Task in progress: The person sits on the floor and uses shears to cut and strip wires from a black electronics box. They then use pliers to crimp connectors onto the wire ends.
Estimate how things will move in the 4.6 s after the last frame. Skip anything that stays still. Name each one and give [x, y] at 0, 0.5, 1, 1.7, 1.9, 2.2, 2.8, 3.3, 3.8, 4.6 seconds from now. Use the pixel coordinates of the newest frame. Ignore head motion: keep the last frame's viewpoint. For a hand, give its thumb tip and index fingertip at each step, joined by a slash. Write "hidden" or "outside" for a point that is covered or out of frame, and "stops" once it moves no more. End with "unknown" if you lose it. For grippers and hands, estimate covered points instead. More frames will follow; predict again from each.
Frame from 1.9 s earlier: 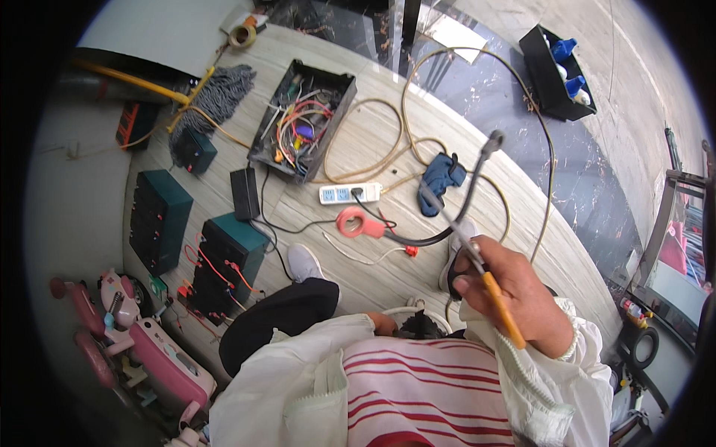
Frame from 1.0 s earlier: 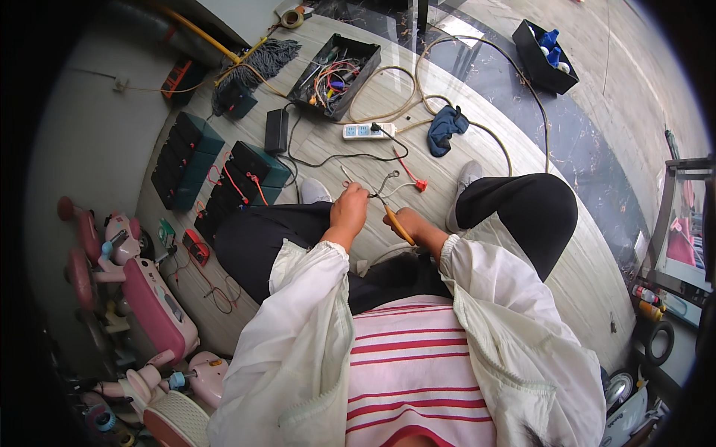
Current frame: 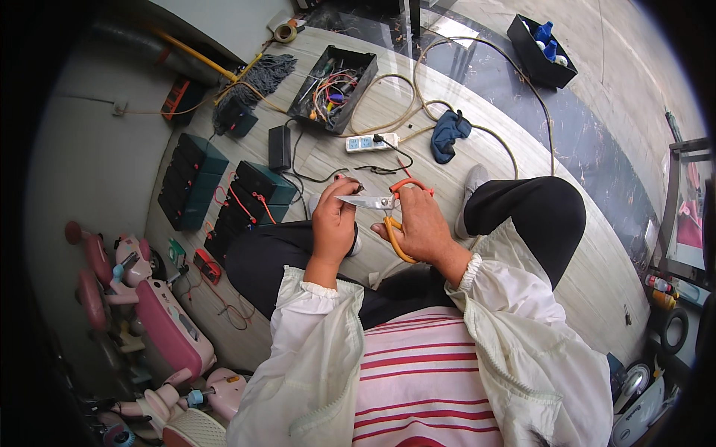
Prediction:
orange-handled scissors: [390, 207] [382, 214] [382, 214] [380, 217] [380, 217] [382, 220] [378, 225] [379, 228] [380, 230] [378, 224]
short black wire with red ring terminal: [351, 182] [362, 198] [361, 199] [358, 207] [358, 207] [358, 214] stops
left hand: [355, 199]/[355, 186] [357, 208]/[358, 199] [355, 208]/[355, 198] [360, 212]/[363, 209] [358, 213]/[361, 208] [358, 220]/[358, 220] [353, 221]/[356, 226] [357, 216]/[359, 218] [359, 219]/[358, 214] [355, 216]/[361, 223]
right hand: [378, 228]/[401, 197] [374, 230]/[391, 209] [379, 228]/[388, 209] [379, 233]/[387, 210] [381, 234]/[390, 212] [384, 229]/[391, 206] [383, 240]/[392, 222] [369, 242]/[379, 244] [368, 241]/[383, 245] [370, 243]/[384, 220]

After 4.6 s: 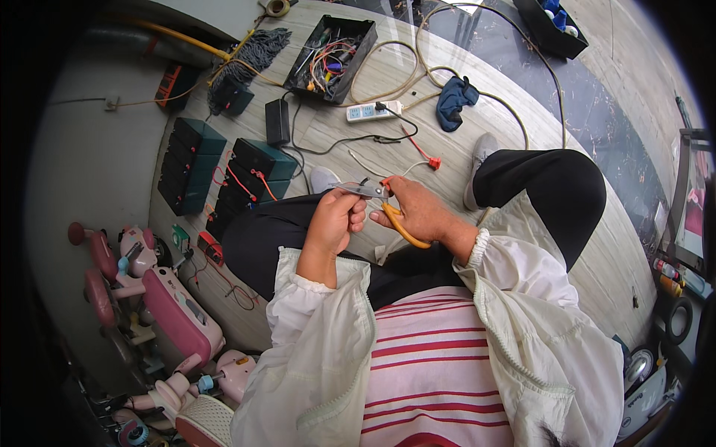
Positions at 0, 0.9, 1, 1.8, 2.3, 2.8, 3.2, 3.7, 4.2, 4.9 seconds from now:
left hand: [357, 189]/[364, 195] [349, 201]/[362, 210] [349, 201]/[362, 210] [373, 196]/[371, 198] [380, 191]/[364, 200] [380, 191]/[358, 208] [375, 188]/[361, 196] stops
right hand: [374, 218]/[388, 192] [378, 229]/[385, 191] [378, 229]/[386, 190] [373, 220]/[403, 205] [375, 213]/[394, 216] [376, 211]/[394, 217] [376, 210]/[395, 206] [375, 213]/[401, 203] stops

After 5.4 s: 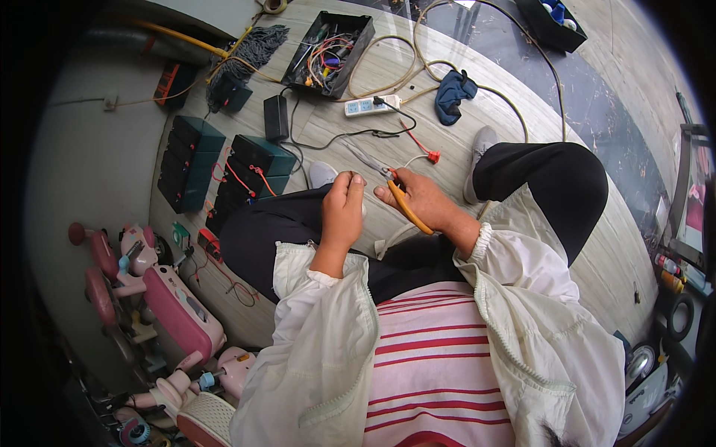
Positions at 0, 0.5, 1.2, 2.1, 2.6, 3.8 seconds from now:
orange-handled scissors: [390, 178] [400, 161] [403, 161] [417, 189] stops
short black wire with red ring terminal: [351, 181] [371, 196] [380, 185] [300, 121] [316, 100] [331, 32]
red plug with red and white wires: [432, 156] [432, 156] [432, 156] [432, 156] [428, 152] [406, 85]
left hand: [361, 178]/[362, 182] [369, 187]/[376, 168] [375, 184]/[381, 173] [271, 102]/[306, 98] [284, 83]/[320, 84] [330, 32]/[338, 26]
right hand: [376, 192]/[397, 186] [383, 181]/[384, 178] [386, 185]/[389, 190] [423, 189]/[431, 189] [419, 168]/[428, 162] [374, 51]/[377, 57]

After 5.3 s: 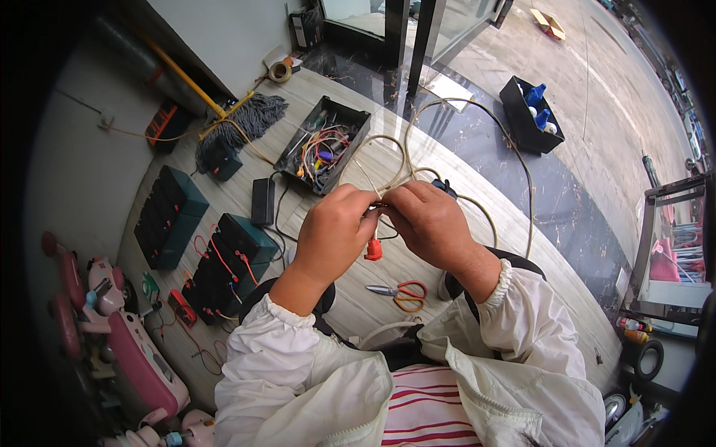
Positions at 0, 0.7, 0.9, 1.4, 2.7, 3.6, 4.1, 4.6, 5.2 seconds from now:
short black wire with red ring terminal: [375, 205] [368, 192] [375, 174] [357, 191] [354, 183] [359, 182] [362, 188] [343, 170] [353, 173]
red plug with red and white wires: [374, 248] [361, 250] [341, 243] [317, 261] [378, 231] [379, 249] [368, 243] [341, 282] [342, 288]
left hand: [374, 212]/[374, 202] [302, 176]/[327, 175] [355, 198]/[367, 186] [376, 196]/[379, 192] [366, 192]/[371, 188] [371, 194]/[374, 197] [367, 201]/[370, 201] [354, 183]/[357, 186] [361, 193]/[363, 190]
right hand: [391, 214]/[395, 205] [402, 204]/[405, 197] [407, 191]/[410, 187] [388, 201]/[393, 200] [388, 209]/[387, 201] [393, 218]/[390, 198] [378, 214]/[380, 209] [389, 206]/[392, 184] [386, 211]/[386, 199]

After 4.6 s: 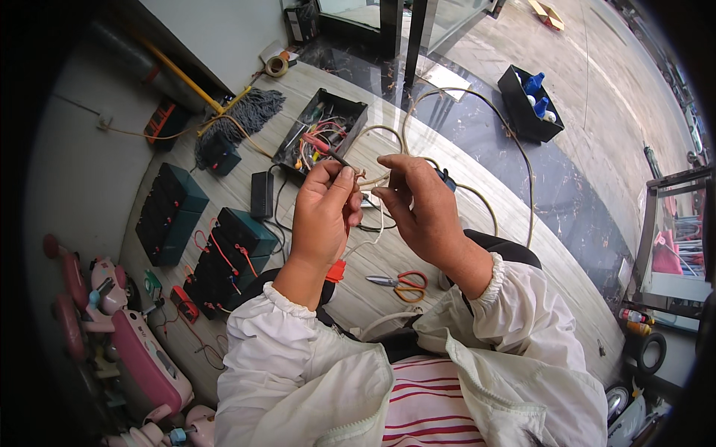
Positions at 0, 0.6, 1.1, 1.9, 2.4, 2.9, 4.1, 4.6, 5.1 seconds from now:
short black wire with red ring terminal: [336, 156] [345, 159] [377, 176] [366, 174] [368, 164] [394, 167] [396, 167] [369, 179] [333, 235]
red plug with red and white wires: [336, 269] [336, 275] [299, 244] [348, 251] [354, 253] [302, 242] [341, 271] [350, 259] [270, 268]
left hand: [347, 170]/[350, 172] [353, 179]/[356, 176] [367, 183]/[366, 182] [365, 186]/[366, 192] [366, 179]/[370, 188] [383, 201]/[384, 188] [379, 186]/[395, 194] [362, 198]/[370, 211] [330, 253]/[345, 262]
right hand: [382, 191]/[384, 169] [380, 197]/[379, 184] [378, 181]/[372, 200] [377, 209]/[386, 201] [382, 173]/[381, 201] [391, 174]/[382, 174] [393, 172]/[387, 176] [413, 156]/[402, 158] [393, 166]/[398, 171]

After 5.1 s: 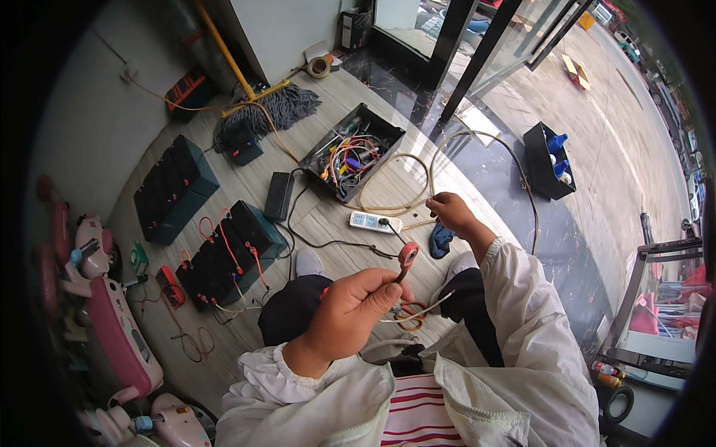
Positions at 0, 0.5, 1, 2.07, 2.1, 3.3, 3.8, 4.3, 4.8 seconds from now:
short black wire with red ring terminal: [403, 272] [264, 241] [246, 201] [249, 198] [249, 198] [248, 221] [236, 222] [242, 218] [254, 202]
red plug with red and white wires: [328, 293] [311, 257] [293, 209] [293, 204] [293, 204] [298, 224] [285, 223] [282, 219] [296, 271]
tangle of colored wires: [351, 158] [351, 158] [344, 157] [347, 169] [347, 168] [345, 160] [341, 177] stops
dark open-end wrench: hidden hidden hidden hidden hidden hidden hidden [343, 156] [326, 146]
left hand: [400, 290]/[407, 299] [276, 249]/[295, 270] [264, 201]/[278, 222] [265, 197]/[281, 215] [265, 198]/[281, 215] [265, 219]/[283, 242] [255, 221]/[272, 235] [260, 215]/[275, 233] [266, 219]/[280, 228]
right hand: [427, 201]/[428, 206] [381, 178]/[382, 176] [355, 155]/[355, 148] [371, 166]/[368, 158] [369, 167]/[367, 159] [376, 172]/[373, 163] [335, 171]/[344, 171] [339, 165]/[346, 168] [350, 162]/[347, 161]

